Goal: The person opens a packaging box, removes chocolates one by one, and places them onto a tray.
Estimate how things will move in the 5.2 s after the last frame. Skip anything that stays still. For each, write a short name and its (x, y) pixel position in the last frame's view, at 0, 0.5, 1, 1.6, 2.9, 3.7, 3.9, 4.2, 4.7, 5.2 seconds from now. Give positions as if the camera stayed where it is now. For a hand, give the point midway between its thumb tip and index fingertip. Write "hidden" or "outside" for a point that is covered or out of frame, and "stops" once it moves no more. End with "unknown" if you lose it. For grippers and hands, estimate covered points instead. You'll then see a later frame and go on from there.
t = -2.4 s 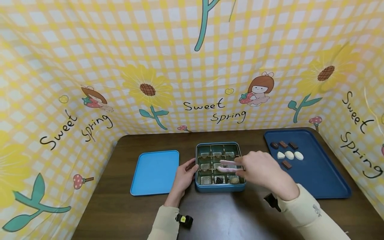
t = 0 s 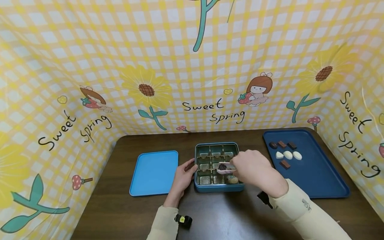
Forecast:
pink tongs: (227, 168) (240, 156) (256, 151) (278, 146) (302, 158) (302, 161) (303, 154) (281, 144) (246, 161) (241, 173)
dark chocolate piece: (223, 167) (234, 155) (249, 149) (269, 144) hidden (295, 162) stops
right hand: (227, 171) (239, 160) (253, 156) (272, 152) (300, 162) (299, 165) (299, 158) (275, 147) (243, 163) (238, 173)

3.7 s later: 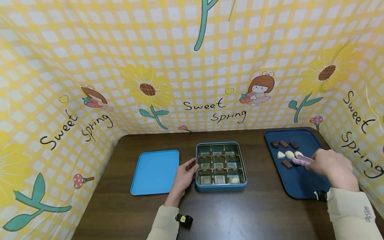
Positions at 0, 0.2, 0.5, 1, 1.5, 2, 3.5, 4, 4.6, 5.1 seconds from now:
pink tongs: (304, 161) (305, 154) (283, 144) (248, 161) (242, 173) (240, 177) (238, 176) (241, 173) (242, 167) (253, 156)
white oval chocolate: (235, 180) (235, 180) (235, 180) (235, 180) (235, 180) (235, 180) (232, 178) (233, 174) (234, 167) (244, 156)
right hand: (301, 165) (301, 158) (277, 147) (244, 163) (239, 173) (241, 176) (238, 176) (240, 174) (242, 170) (251, 161)

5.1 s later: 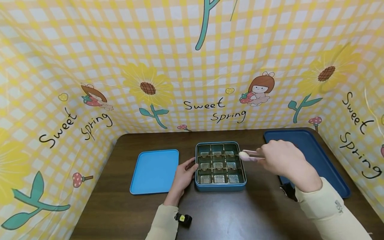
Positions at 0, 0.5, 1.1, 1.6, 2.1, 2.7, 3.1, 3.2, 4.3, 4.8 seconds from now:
pink tongs: (253, 156) (275, 147) (302, 146) (310, 151) (315, 162) (315, 166) (315, 166) (315, 165) (283, 148) (270, 153)
white oval chocolate: (244, 155) (264, 145) (291, 143) (299, 148) (305, 160) (305, 164) stops
right hand: (251, 160) (270, 154) (298, 147) (309, 154) (313, 165) (313, 171) (313, 171) (314, 170) (278, 151) (266, 156)

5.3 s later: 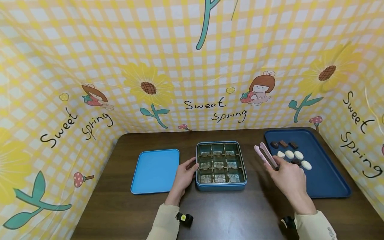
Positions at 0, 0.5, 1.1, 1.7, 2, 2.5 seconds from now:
pink tongs: (266, 157) (263, 164) (261, 169) stops
right hand: (261, 160) (258, 167) (257, 172) (256, 177) (256, 171) (256, 165)

